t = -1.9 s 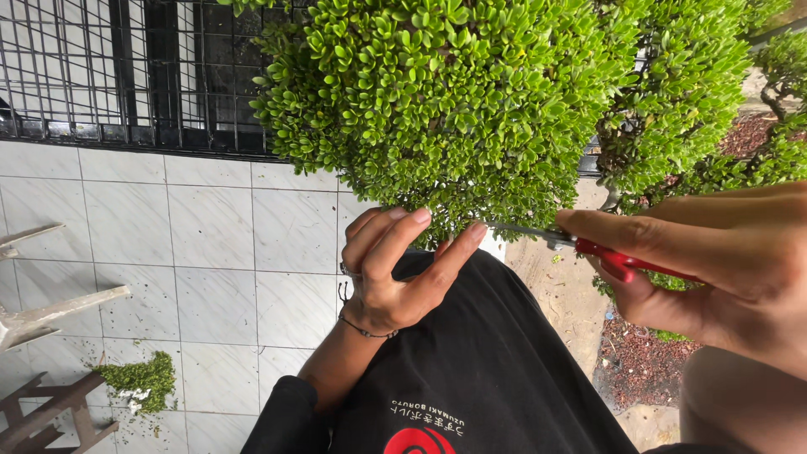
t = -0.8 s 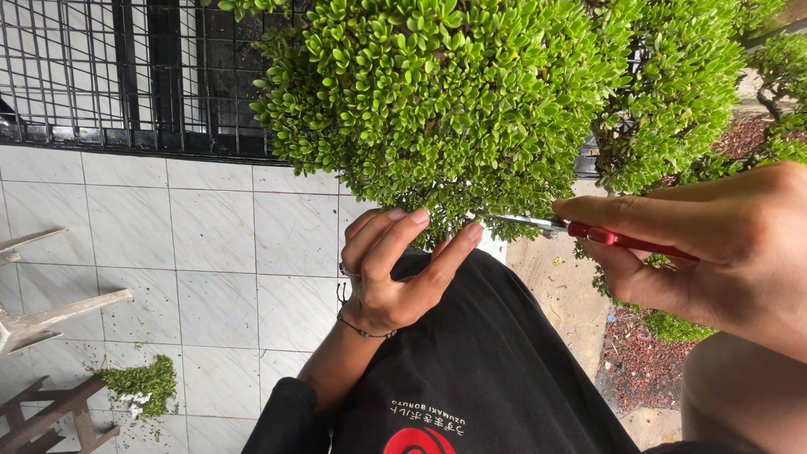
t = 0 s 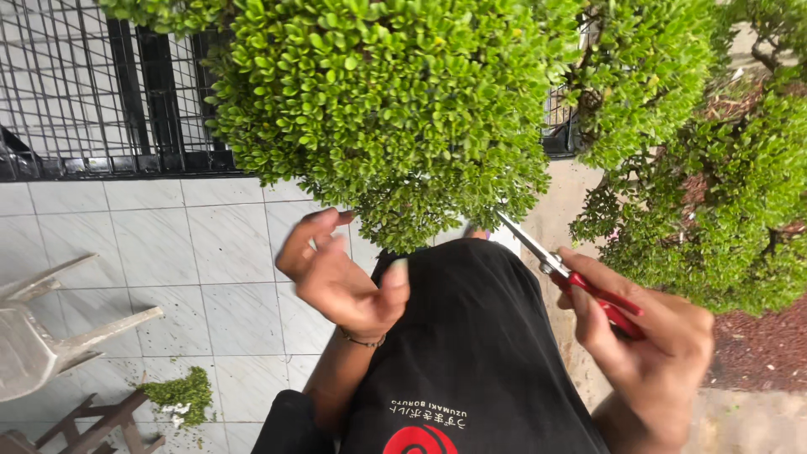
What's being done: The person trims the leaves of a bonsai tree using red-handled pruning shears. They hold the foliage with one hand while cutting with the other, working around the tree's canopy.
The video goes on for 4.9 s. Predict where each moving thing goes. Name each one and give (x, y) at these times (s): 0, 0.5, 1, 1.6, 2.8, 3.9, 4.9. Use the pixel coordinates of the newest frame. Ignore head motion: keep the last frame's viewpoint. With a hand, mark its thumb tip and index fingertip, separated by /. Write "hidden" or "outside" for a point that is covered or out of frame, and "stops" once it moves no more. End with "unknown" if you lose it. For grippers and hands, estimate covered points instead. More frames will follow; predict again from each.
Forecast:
red-handled pruning shears: (570, 277) (535, 258) (529, 252) (526, 255) (442, 320) (418, 299) (498, 377)
left hand: (392, 265)/(331, 243) (395, 247)/(391, 193) (397, 246)/(385, 189) (379, 241)/(379, 185) (382, 240)/(383, 187) (376, 231)/(370, 154) (390, 233)/(384, 165)
right hand: (575, 293)/(576, 260) (540, 264)/(533, 234) (532, 259)/(526, 229) (531, 262)/(525, 233) (445, 331)/(448, 299) (412, 324)/(434, 281) (492, 383)/(515, 343)

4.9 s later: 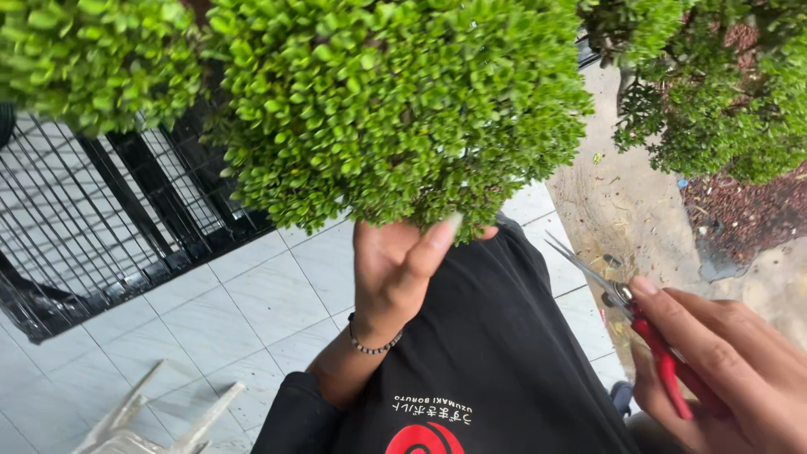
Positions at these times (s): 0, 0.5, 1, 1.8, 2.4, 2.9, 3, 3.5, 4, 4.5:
red-handled pruning shears: (638, 323) (569, 282) (533, 272) (541, 262) (548, 226) (516, 218) (516, 215) (517, 214) (550, 224) (529, 218)
left hand: (455, 225)/(420, 161) (458, 230)/(425, 172) (441, 234)/(425, 205) (449, 226)/(436, 218) (445, 236)/(431, 204) (445, 236)/(421, 180) (443, 237)/(420, 184) (445, 235)/(426, 179) (376, 205)/(413, 175) (423, 224)/(400, 157)
right hand: (632, 331)/(641, 280) (564, 287)/(570, 251) (543, 274)/(537, 251) (547, 280)/(547, 239) (557, 224)/(551, 258) (515, 212)/(521, 231) (515, 209)/(523, 228) (519, 204)/(526, 227) (566, 225)/(546, 245) (544, 223)/(534, 237)

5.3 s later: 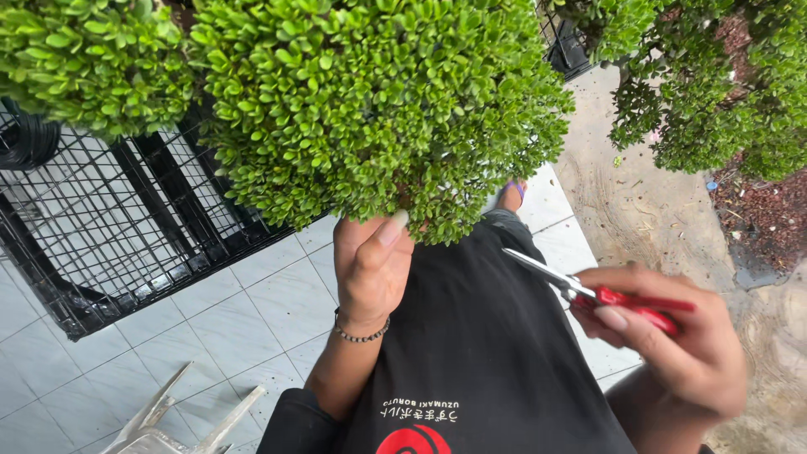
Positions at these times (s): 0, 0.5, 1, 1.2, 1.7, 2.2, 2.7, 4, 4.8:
red-handled pruning shears: (598, 296) (580, 309) (574, 235) (579, 223) (567, 221) (536, 240) (520, 241) (513, 262) (576, 351)
left hand: (400, 224)/(394, 169) (435, 221)/(392, 156) (446, 213)/(409, 165) (446, 212)/(413, 162) (446, 215)/(413, 164) (424, 204)/(403, 168) (414, 205)/(389, 155) (427, 238)/(407, 206) (401, 247)/(373, 230)
right hand: (607, 317)/(576, 292) (573, 315)/(575, 287) (564, 255)/(557, 206) (574, 241)/(557, 194) (563, 238)/(544, 197) (539, 243)/(536, 207) (527, 246)/(515, 202) (520, 269)/(500, 225) (567, 354)/(559, 317)

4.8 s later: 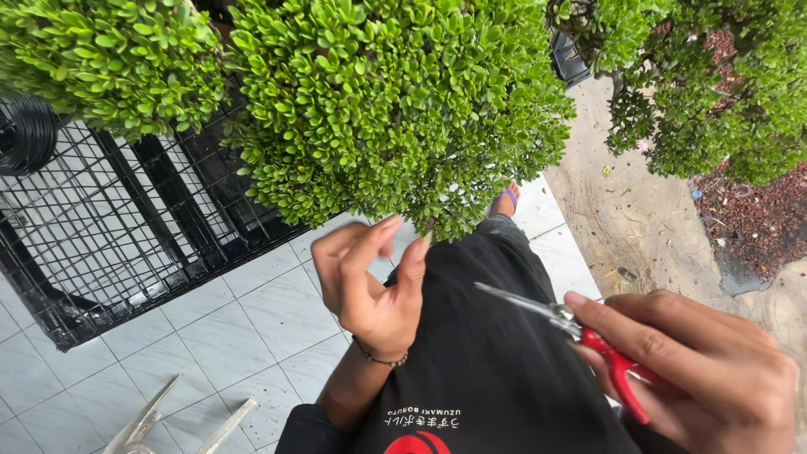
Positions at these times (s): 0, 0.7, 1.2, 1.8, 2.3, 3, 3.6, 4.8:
red-handled pruning shears: (589, 337) (642, 301) (638, 299) (636, 293) (658, 293) (537, 268) (574, 277) (567, 267)
left hand: (416, 239)/(389, 223) (399, 261)/(387, 257) (448, 210)/(432, 205) (378, 262)/(371, 261) (352, 247)/(340, 228) (446, 198)/(438, 182) (411, 210)/(455, 183) (463, 184)/(448, 173)
right hand: (580, 341)/(572, 304) (629, 313)/(630, 272) (623, 308)/(627, 277) (625, 302)/(629, 273) (645, 297)/(653, 266) (528, 280)/(535, 247) (582, 297)/(570, 273) (560, 272)/(570, 248)

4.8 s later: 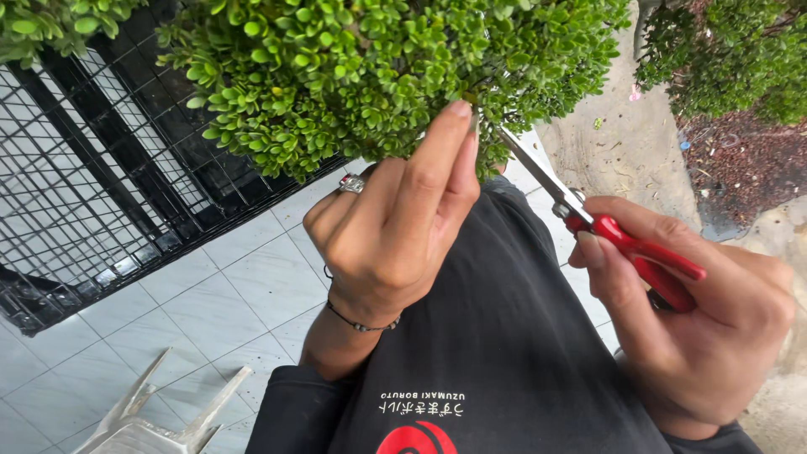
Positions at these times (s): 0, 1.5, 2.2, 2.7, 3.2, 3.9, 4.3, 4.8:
red-handled pruning shears: (595, 227) (579, 217) (570, 202) (569, 225) (557, 216) (559, 229) (557, 227) (575, 229)
left hand: (475, 128)/(459, 112) (454, 126)/(448, 117) (445, 128)/(444, 117) (446, 128)/(435, 121) (449, 131)/(441, 114) (443, 131)/(440, 117) (449, 132)/(442, 116) (444, 152)/(426, 134)
right hand: (588, 234)/(599, 205) (579, 237)/(580, 198) (570, 214)/(575, 182) (558, 237)/(563, 203) (560, 221)/(556, 198) (560, 232)/(560, 210) (559, 231)/(561, 208) (571, 238)/(570, 213)

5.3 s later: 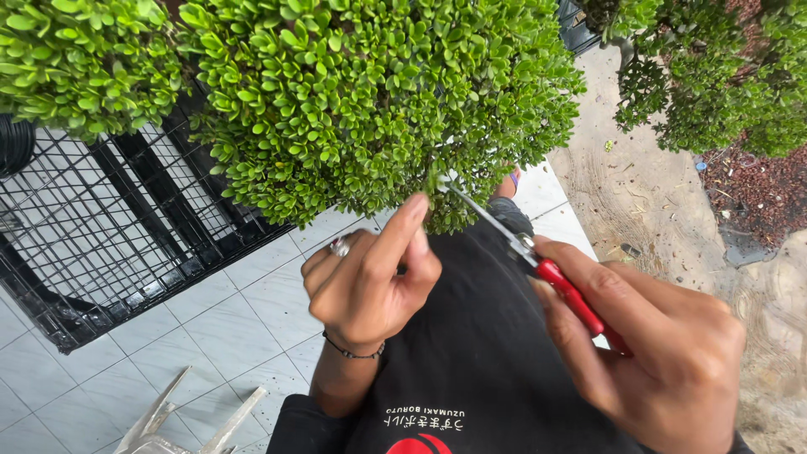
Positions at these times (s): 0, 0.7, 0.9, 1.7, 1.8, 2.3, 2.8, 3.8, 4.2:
red-handled pruning shears: (545, 267) (545, 281) (546, 281) (573, 284) (583, 281) (517, 261) (476, 257) (524, 214) (519, 209)
left hand: (417, 227)/(410, 205) (422, 221)/(400, 211) (419, 223)/(392, 216) (421, 236)/(407, 202) (431, 224)/(410, 188) (426, 225)/(425, 197) (419, 233)/(430, 207) (437, 213)/(422, 174) (429, 215)/(423, 179)
right hand: (544, 291)/(542, 255) (542, 300)/(540, 258) (546, 299)/(541, 255) (570, 300)/(570, 272) (579, 295)/(581, 270) (518, 273)/(511, 249) (489, 275)/(483, 227) (538, 222)/(518, 193) (541, 218)/(516, 187)

